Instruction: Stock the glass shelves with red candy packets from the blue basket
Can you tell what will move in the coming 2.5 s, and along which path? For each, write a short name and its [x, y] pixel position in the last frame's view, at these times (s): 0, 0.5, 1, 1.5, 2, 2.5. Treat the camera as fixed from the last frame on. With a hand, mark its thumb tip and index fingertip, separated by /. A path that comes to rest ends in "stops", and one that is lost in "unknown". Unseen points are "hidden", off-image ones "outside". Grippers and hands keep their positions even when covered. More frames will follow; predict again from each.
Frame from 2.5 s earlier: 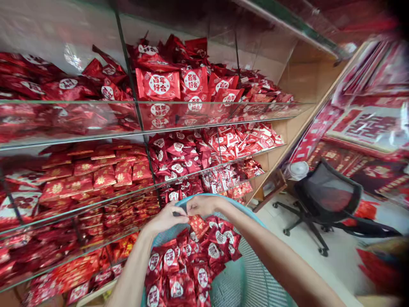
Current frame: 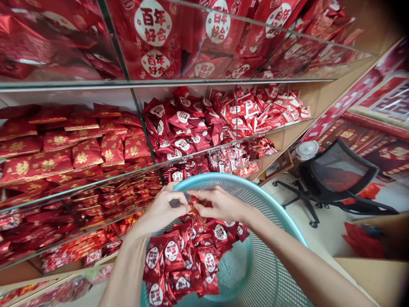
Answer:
blue plastic basket: [224, 252] [223, 244] [223, 242] [223, 239] stops
small orange-red candy packet: [196, 213] [201, 208] [170, 217] hidden hidden hidden
right hand: [199, 208]/[184, 195] [200, 209]/[193, 203] [184, 188]/[182, 191] [184, 209]/[178, 208] [175, 217]/[170, 211] [176, 218]/[173, 213]

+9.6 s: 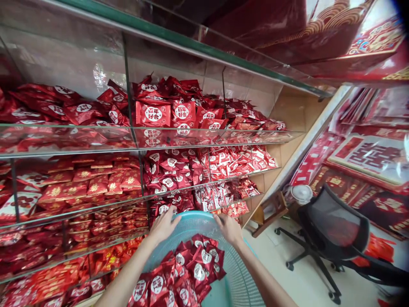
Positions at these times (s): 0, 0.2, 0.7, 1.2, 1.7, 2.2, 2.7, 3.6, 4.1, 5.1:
blue plastic basket: [199, 271] [191, 268] [183, 267] [187, 265] [184, 269] [182, 270] [174, 277] [183, 272] [185, 268] [185, 276]
dark red candy packet with white circle: hidden hidden hidden hidden hidden [177, 190] [188, 224] [190, 243] [183, 245] [183, 245]
right hand: [216, 213]/[217, 220] [207, 213]/[208, 218] [205, 213]/[205, 217] [173, 180]/[184, 174] [174, 185]/[182, 174] [192, 185]/[186, 185] [197, 218]/[189, 222] [200, 234]/[201, 236] [175, 182]/[175, 176] [182, 188]/[182, 187]

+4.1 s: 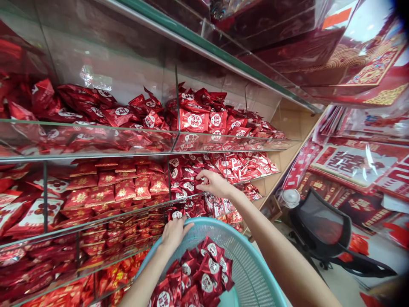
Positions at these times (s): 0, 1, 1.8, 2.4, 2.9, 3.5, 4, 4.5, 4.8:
blue plastic basket: [210, 275] [211, 283] [210, 284] [210, 285] [211, 285] [212, 285] [212, 285] [211, 287] [211, 289]
dark red candy packet with white circle: hidden [213, 184] [199, 250] [190, 243] [187, 242] hidden hidden hidden hidden
right hand: [199, 185]/[198, 179] [218, 189]/[216, 188] [201, 239]/[202, 241] [193, 231]/[194, 234] [197, 227]/[198, 230] [178, 255]/[178, 239] [182, 251]/[181, 246] unknown

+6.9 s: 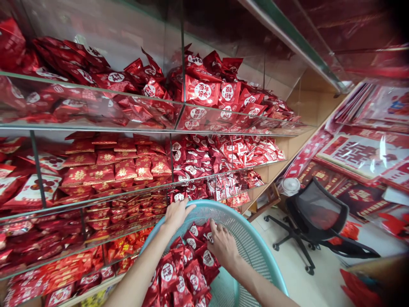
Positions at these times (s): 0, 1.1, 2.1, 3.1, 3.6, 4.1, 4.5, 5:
blue plastic basket: [211, 264] [211, 262] [211, 254] [211, 258] [209, 257] [209, 254] stops
dark red candy packet with white circle: hidden hidden hidden [191, 171] [203, 184] [200, 229] hidden hidden
right hand: [211, 241]/[211, 221] [189, 240]/[194, 227] [187, 171]/[196, 170] [198, 171]/[202, 174] [209, 190]/[211, 196] [202, 230]/[205, 229] [205, 183]/[205, 188] [197, 165]/[199, 173]

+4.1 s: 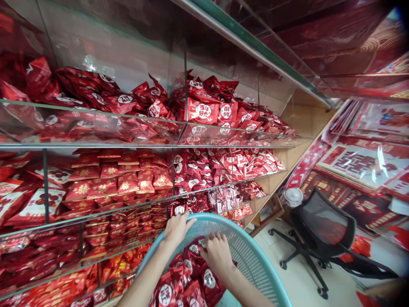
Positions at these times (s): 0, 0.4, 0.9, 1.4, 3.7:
dark red candy packet with white circle: hidden hidden [195, 184] [213, 193] hidden
left hand: [195, 219]/[189, 216] [195, 219]/[188, 214] [195, 218]/[189, 216] [195, 218]/[189, 215] [197, 218]/[193, 224]
right hand: [204, 246]/[207, 245] [207, 196]/[207, 201] [198, 177]/[201, 185] [221, 186]/[222, 192] unknown

